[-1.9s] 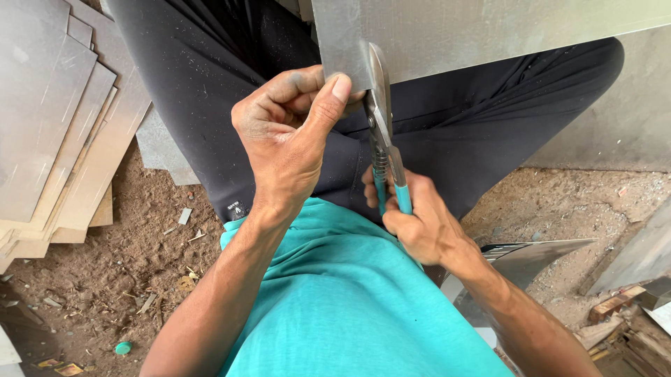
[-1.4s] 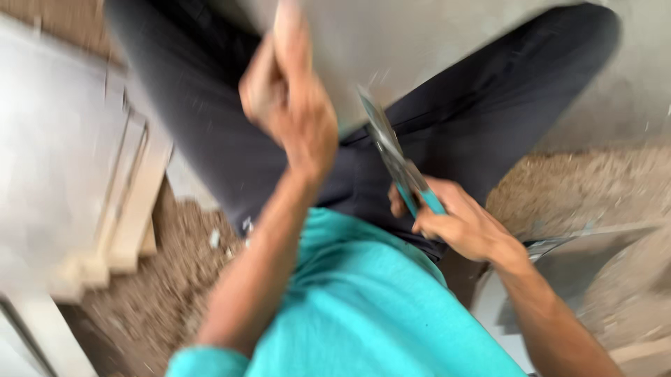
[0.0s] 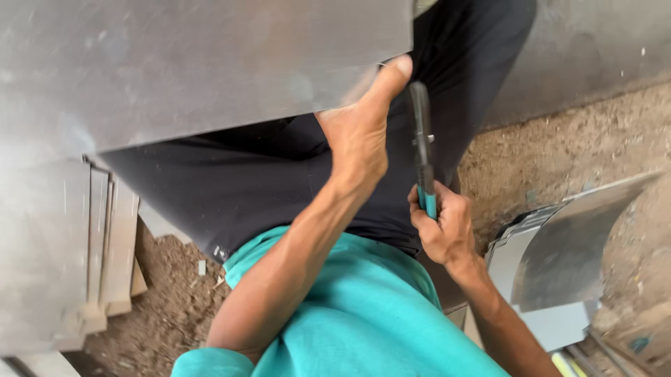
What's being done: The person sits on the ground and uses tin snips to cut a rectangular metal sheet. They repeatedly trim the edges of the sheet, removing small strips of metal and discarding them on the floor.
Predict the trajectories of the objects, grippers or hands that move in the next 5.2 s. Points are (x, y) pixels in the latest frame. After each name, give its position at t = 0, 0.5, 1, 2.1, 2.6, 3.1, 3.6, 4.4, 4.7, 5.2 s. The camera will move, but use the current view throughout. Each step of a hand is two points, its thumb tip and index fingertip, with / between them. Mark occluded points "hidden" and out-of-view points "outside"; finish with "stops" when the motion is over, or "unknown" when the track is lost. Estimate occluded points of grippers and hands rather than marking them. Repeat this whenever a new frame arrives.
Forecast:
teal-handled tin snips: (424, 157) (383, 157) (278, 155) (408, 165) (389, 151) (400, 158) (378, 167) (304, 155) (308, 151) (422, 165)
rectangular metal sheet: (199, 58) (204, 48) outside (219, 70) (193, 89) (178, 84) (207, 84) (380, 16) (378, 12) (230, 67)
left hand: (395, 72)/(363, 55) outside (155, 121)/(161, 106) (320, 83)/(324, 88) (356, 102)/(353, 93) (361, 70)/(337, 59) (20, 151)/(59, 148) (217, 134)/(219, 126) (172, 79)/(189, 107) (360, 81)/(360, 96)
right hand: (416, 204)/(414, 195) (385, 204)/(379, 203) (306, 227)/(276, 190) (399, 235)/(376, 197) (383, 222)/(369, 189) (414, 206)/(414, 200) (384, 220)/(380, 219) (327, 226)/(307, 198) (331, 210)/(324, 209) (404, 230)/(387, 190)

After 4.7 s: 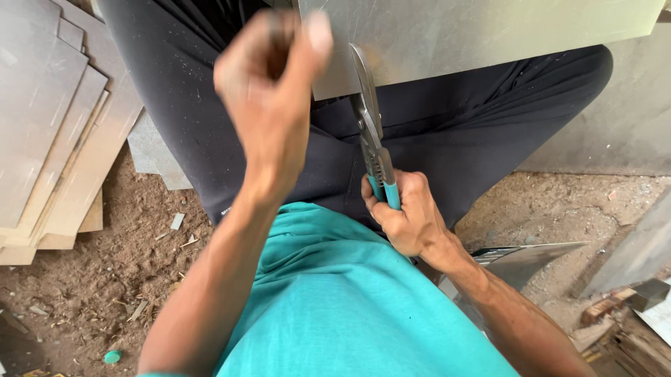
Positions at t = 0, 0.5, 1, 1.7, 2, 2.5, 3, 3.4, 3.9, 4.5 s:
teal-handled tin snips: (373, 138) (465, 187) (456, 151) (452, 172) (436, 143) (253, 160) (353, 139) (380, 130) (416, 225) (399, 243)
rectangular metal sheet: (477, 31) (303, 19) (264, 12) outside outside outside outside stops
left hand: (324, 14)/(316, 51) (472, 93)/(455, 106) (472, 102)/(467, 95) (462, 95)/(429, 71) (233, 24)/(241, 55) unknown
right hand: (379, 204)/(368, 200) (434, 242)/(422, 199) (435, 218)/(423, 182) (434, 221)/(423, 213) (421, 202)/(406, 190) (304, 221)/(291, 220) (361, 201)/(348, 194) (373, 199)/(386, 201) (464, 330)/(432, 312) (422, 232)/(423, 208)

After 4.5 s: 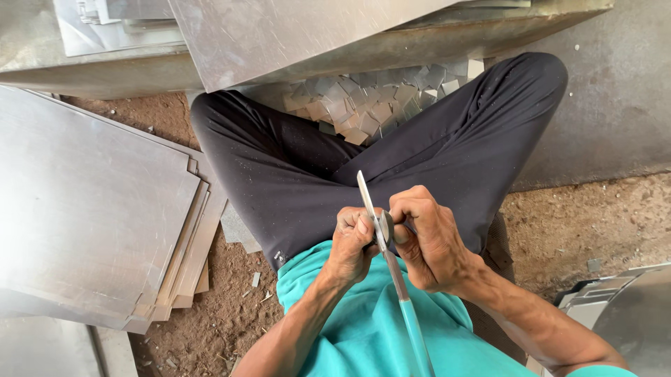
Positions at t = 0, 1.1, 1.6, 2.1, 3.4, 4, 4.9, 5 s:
teal-handled tin snips: (388, 251) (368, 188) (394, 176) (381, 182) (457, 190) (434, 178) (430, 196) (413, 195)
rectangular metal sheet: (294, 26) (294, 26) (366, 23) (348, 38) (306, 102) (307, 113) (276, 110) (297, 105)
left hand: (360, 222)/(381, 244) (254, 99)/(276, 107) (288, 123)/(290, 112) (292, 128)/(297, 123) (389, 120)/(389, 121) (410, 135)/(405, 127) (171, 130)/(165, 123) (215, 137)/(215, 131)
right hand: (391, 232)/(392, 216) (389, 241)/(376, 235) (408, 228)/(386, 203) (397, 235)/(370, 204) (447, 245)/(430, 215) (429, 237)/(414, 209) (432, 237)/(426, 238) (420, 242)/(412, 244)

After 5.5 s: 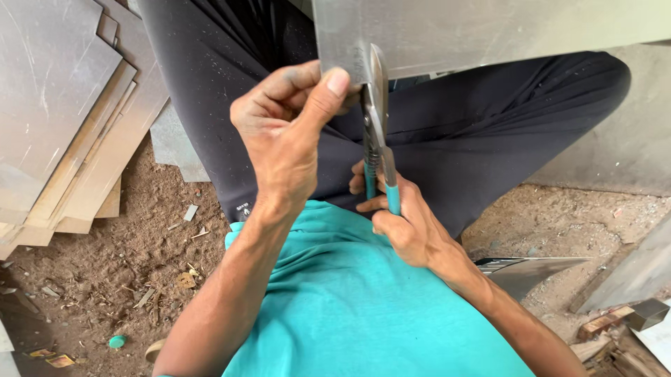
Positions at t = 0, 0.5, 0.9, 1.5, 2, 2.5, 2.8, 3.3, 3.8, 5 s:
teal-handled tin snips: (377, 136) (376, 134) (464, 188) (456, 160) (470, 186) (428, 172) (380, 160) (356, 126) (364, 136) (442, 174)
rectangular metal sheet: (482, 29) (493, 29) (387, 16) (363, 20) (363, 14) (322, 1) (462, 18) (442, 3) hidden (392, 44)
left hand: (337, 76)/(337, 61) outside/(323, 19) (454, 72)/(434, 95) (479, 109)/(471, 97) (522, 104)/(496, 88) outside (299, 71)/(306, 60) (286, 77)/(294, 64) unknown
right hand: (379, 222)/(354, 173) (379, 196)/(371, 192) (441, 244)/(424, 208) (427, 217)/(417, 199) (446, 229)/(440, 222) (415, 220)/(409, 218) (386, 232)/(367, 204) (364, 210)/(341, 173) (384, 206)/(368, 193) (440, 226)/(442, 217)

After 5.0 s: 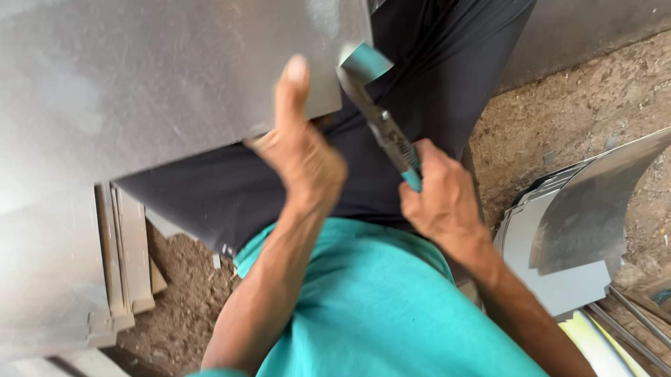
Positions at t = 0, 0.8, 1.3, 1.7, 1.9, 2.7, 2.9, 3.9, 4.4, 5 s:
teal-handled tin snips: (386, 128) (339, 150) (303, 145) (307, 137) (384, 154) (404, 116) (401, 112) (363, 117) (211, 194) (342, 122)
rectangular metal sheet: (168, 73) (323, 3) (328, 5) (315, 17) (277, 41) (195, 62) (188, 55) (127, 53) (58, 278) (58, 278)
left hand: (312, 57)/(292, 48) (203, 146)/(203, 129) (209, 131)/(209, 118) (129, 41)/(159, 85) (241, 62)/(254, 63) (375, 62)/(379, 48) (373, 56)/(362, 45) outside/(5, 142) outside outside
right hand: (408, 182)/(409, 171) (367, 215)/(344, 190) (337, 217)/(309, 183) (337, 192)/(336, 191) (404, 210)/(378, 184) (400, 191)/(384, 166) (399, 178)/(392, 175) (369, 176)/(357, 169) (270, 228)/(264, 229) (356, 176)/(349, 172)

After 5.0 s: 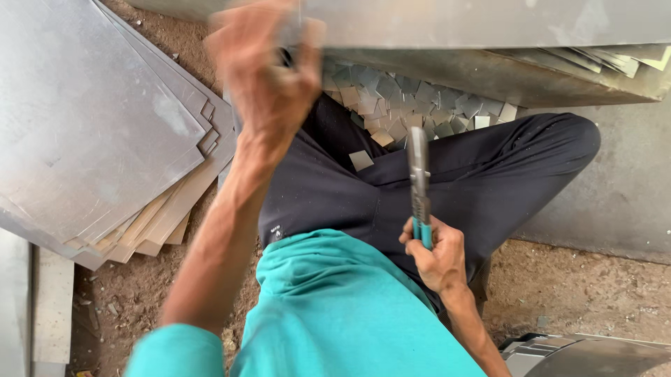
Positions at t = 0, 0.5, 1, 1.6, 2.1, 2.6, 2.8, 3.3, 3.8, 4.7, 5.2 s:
teal-handled tin snips: (419, 194) (400, 201) (385, 171) (391, 172) (452, 214) (450, 202) (448, 204) (446, 220) (392, 193) (392, 181) (464, 216)
rectangular metal sheet: (482, 21) (467, 70) (455, 82) (447, 90) (327, 113) (325, 115) (336, 105) (325, 103) (422, 113) (421, 120) (344, 106)
left hand: (307, 12)/(287, 6) (341, 115)/(345, 109) (341, 119)/(343, 112) (329, 49)/(329, 84) (447, 154)/(443, 147) (443, 156)/(440, 147) (448, 130)/(441, 125) (326, 134)/(328, 119) (339, 142)/(344, 138) (340, 85)/(339, 112) (475, 160)/(469, 155)
right hand: (409, 237)/(403, 232) (410, 252)/(394, 234) (389, 229)/(372, 196) (410, 226)/(399, 221) (436, 272)/(422, 237) (432, 247)/(425, 244) (451, 251)/(451, 243) (444, 261)/(442, 260) (398, 255)/(377, 223) (408, 239)/(396, 230) (437, 271)/(429, 235)

